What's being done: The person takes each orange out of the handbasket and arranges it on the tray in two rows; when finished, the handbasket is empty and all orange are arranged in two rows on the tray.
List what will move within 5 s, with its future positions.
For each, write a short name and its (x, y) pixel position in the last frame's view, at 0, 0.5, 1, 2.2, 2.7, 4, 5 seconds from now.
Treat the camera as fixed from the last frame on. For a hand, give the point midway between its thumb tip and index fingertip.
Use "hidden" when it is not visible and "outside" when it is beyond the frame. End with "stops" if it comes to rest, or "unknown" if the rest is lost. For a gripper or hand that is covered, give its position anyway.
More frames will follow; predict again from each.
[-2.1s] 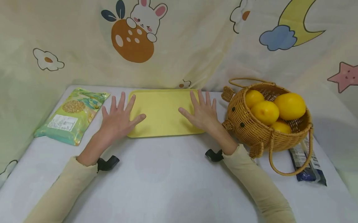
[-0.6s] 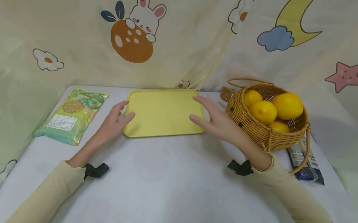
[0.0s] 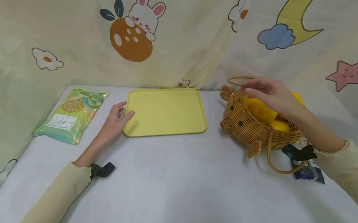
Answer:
yellow orange: (262, 111) (262, 111) (262, 111) (262, 112) (263, 111) (264, 111) (212, 71)
right hand: (246, 89) (261, 88) (253, 102) (251, 112) (253, 114) (254, 110) (215, 66)

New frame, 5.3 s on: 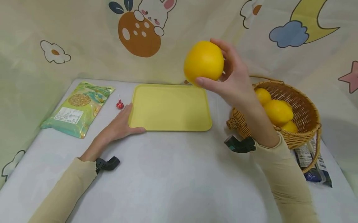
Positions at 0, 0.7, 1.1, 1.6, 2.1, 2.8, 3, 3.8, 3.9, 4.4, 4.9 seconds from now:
yellow orange: (204, 64) (169, 57) (163, 52) (156, 60) (154, 71) (145, 82) (142, 82) (143, 85) stops
right hand: (204, 60) (170, 53) (164, 49) (155, 57) (151, 70) (143, 80) (140, 80) (136, 74) (138, 81) (200, 115) (211, 111)

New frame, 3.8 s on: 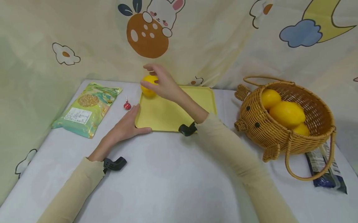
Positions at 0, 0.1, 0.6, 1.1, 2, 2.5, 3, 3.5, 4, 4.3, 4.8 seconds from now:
right hand: (143, 75) (146, 82) (208, 117) (220, 113) (224, 111) (262, 78) (284, 87) (284, 99) (282, 107) (281, 113) (280, 115)

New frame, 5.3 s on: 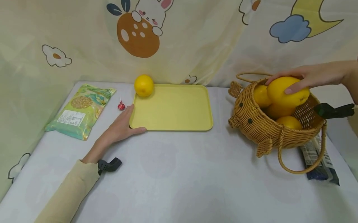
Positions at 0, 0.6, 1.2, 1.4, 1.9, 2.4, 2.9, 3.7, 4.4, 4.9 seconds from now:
yellow orange: (288, 92) (253, 62) (195, 62) (185, 63) (170, 67) (164, 66) (162, 70) (161, 82) (160, 85) (159, 87)
right hand: (277, 86) (252, 55) (190, 54) (180, 56) (166, 61) (160, 58) (159, 61) (156, 75) (154, 81) (156, 87)

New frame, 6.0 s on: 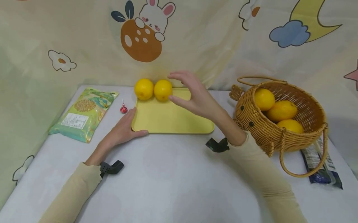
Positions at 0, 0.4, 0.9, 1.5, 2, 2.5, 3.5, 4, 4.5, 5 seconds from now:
right hand: (170, 87) (199, 103) (212, 101) (231, 97) (277, 84) (273, 85) (263, 98) (262, 99) (266, 96) (271, 94)

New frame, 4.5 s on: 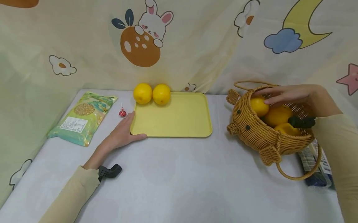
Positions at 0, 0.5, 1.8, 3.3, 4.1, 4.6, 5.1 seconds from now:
yellow orange: (259, 106) (261, 105) (260, 106) (263, 105) (264, 105) (269, 105) (274, 85)
right hand: (261, 99) (267, 98) (261, 102) (266, 100) (267, 100) (271, 100) (277, 80)

